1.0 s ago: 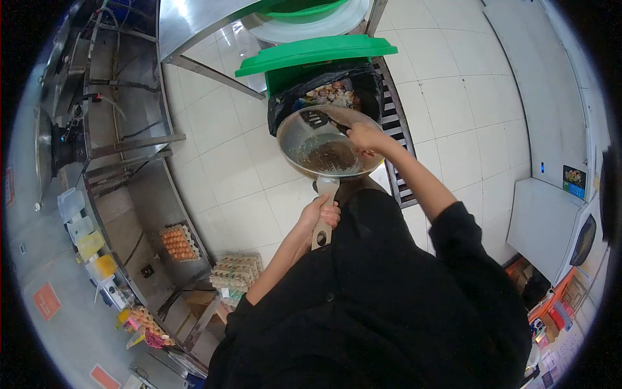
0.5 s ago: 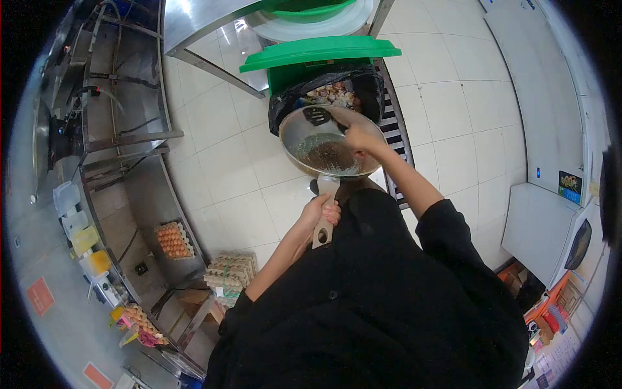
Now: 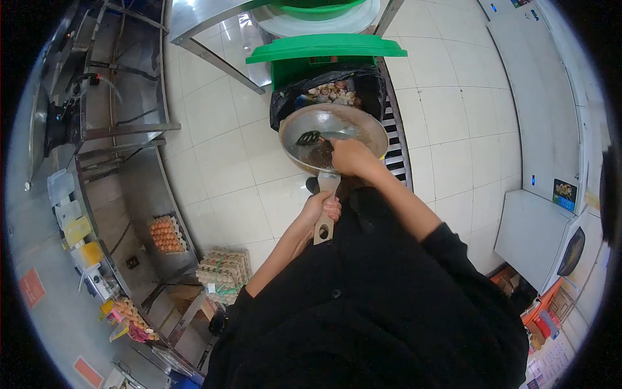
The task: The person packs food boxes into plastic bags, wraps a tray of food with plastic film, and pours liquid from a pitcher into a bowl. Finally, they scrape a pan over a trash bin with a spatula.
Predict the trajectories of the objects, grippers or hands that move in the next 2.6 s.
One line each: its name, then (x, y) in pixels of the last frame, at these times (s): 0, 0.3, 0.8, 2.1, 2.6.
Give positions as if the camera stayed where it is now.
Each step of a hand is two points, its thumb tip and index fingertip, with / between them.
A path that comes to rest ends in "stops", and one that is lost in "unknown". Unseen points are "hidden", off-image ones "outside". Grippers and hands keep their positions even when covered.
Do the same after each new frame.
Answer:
black slotted spatula: (320, 140) (330, 126) (338, 131) (360, 124) (364, 112)
right hand: (339, 154)/(337, 147) (354, 144)/(353, 139) (356, 148)/(357, 142) (369, 134)/(371, 123) (374, 129)/(372, 114)

